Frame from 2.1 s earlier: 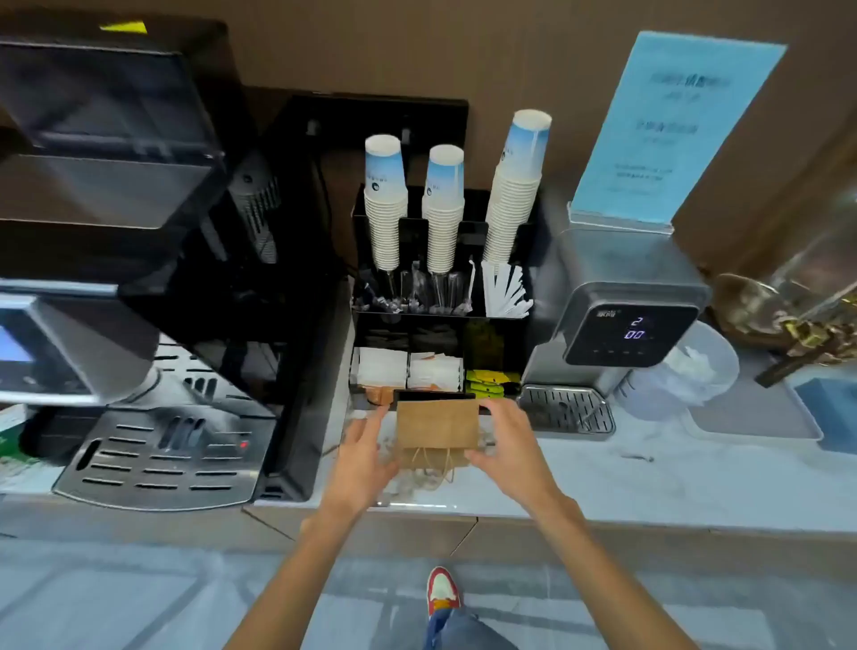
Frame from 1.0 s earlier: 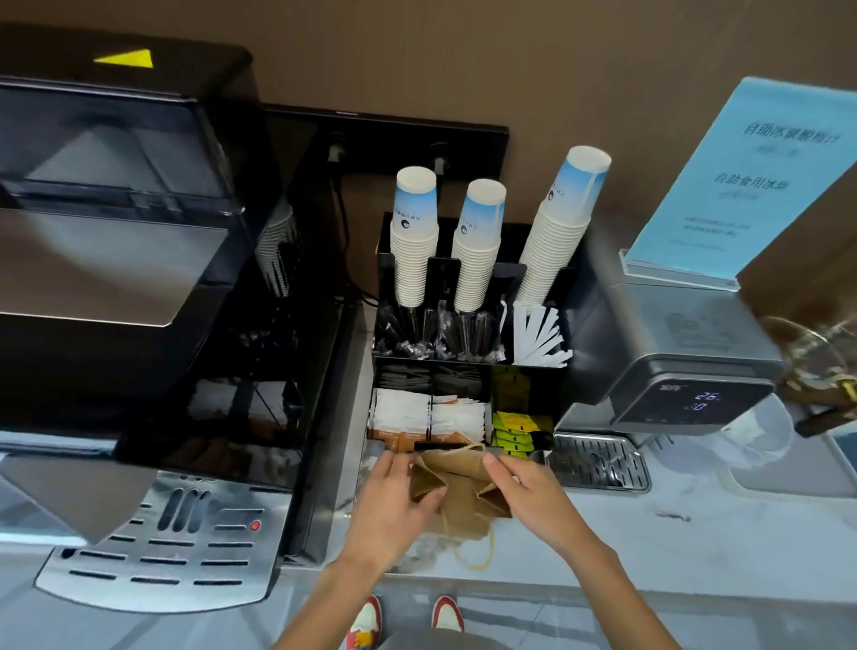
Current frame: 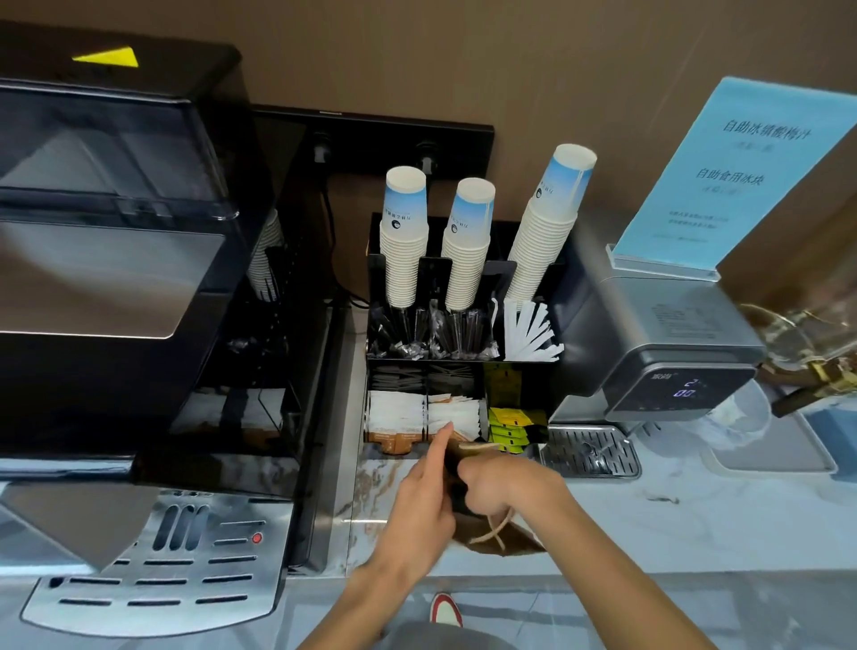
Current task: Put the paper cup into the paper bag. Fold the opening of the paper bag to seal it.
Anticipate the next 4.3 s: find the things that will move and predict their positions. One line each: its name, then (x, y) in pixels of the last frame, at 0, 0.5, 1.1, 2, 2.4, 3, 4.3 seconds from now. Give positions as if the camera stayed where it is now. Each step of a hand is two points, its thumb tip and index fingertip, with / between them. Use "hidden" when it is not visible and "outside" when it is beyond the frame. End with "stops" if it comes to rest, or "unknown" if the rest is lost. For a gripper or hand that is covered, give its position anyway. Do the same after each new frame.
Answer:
brown paper bag: (485, 507) (493, 508) (521, 489) (514, 504) (503, 495) (497, 471) (474, 504)
blue and white paper cup: hidden (474, 501) (489, 506) hidden hidden (477, 475) hidden
left hand: (437, 496)/(445, 417) (439, 488)/(441, 419) (461, 501)/(465, 424) (445, 489)/(453, 428) (438, 482)/(447, 439) (457, 472)/(448, 426) (469, 496)/(480, 474)
right hand: (476, 494)/(468, 490) (499, 548)/(464, 450) (495, 480)/(492, 472) (459, 483)/(455, 458) (450, 490)/(444, 487) (554, 416)/(547, 425) (475, 501)/(466, 470)

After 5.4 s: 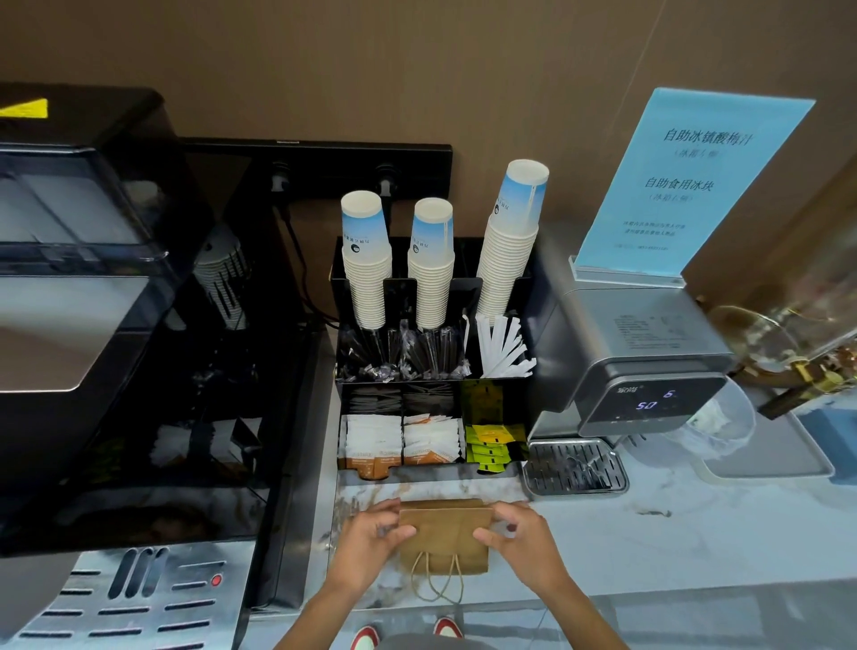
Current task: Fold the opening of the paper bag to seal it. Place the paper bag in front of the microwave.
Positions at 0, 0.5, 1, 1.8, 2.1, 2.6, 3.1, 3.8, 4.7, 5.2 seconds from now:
brown paper bag: (443, 536) (445, 528) (463, 380) (553, 320) (755, 417) outside outside outside outside outside
left hand: (415, 537)/(396, 554) (414, 508)/(410, 528) (415, 328)/(387, 373) (493, 234)/(470, 279) (696, 316)/(636, 352) outside outside outside outside outside
right hand: (475, 537)/(475, 532) (484, 512)/(505, 527) (517, 347)/(540, 369) (673, 286)/(649, 281) outside outside outside outside outside outside

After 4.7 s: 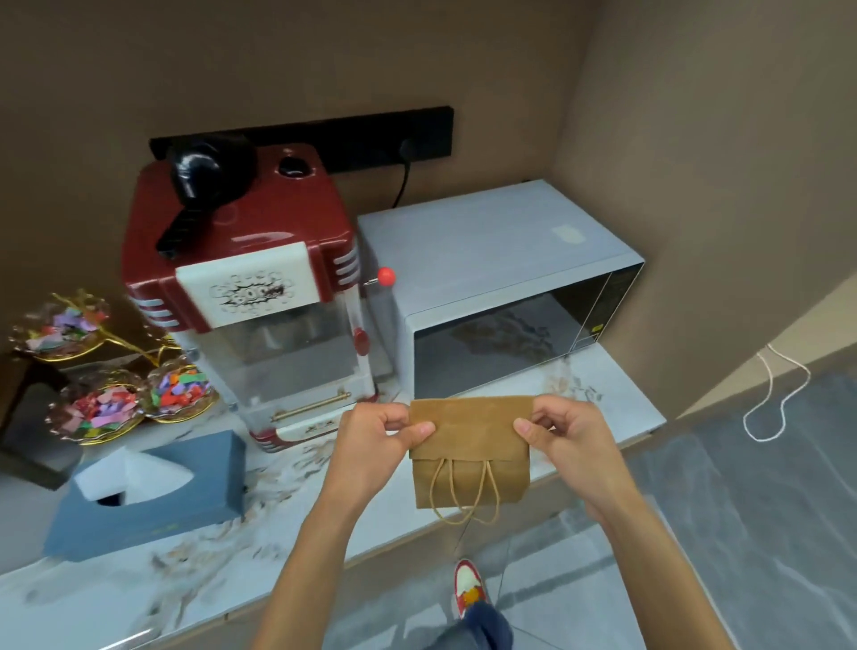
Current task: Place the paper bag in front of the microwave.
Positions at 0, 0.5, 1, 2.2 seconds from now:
brown paper bag: (470, 450) (541, 398) (534, 404) (542, 400)
left hand: (429, 424)/(430, 438) (514, 393)/(507, 402) (503, 398)/(506, 396) (518, 381)/(516, 400)
right hand: (516, 425)/(531, 440) (566, 378)/(575, 380) (552, 378)/(545, 376) (560, 369)/(549, 372)

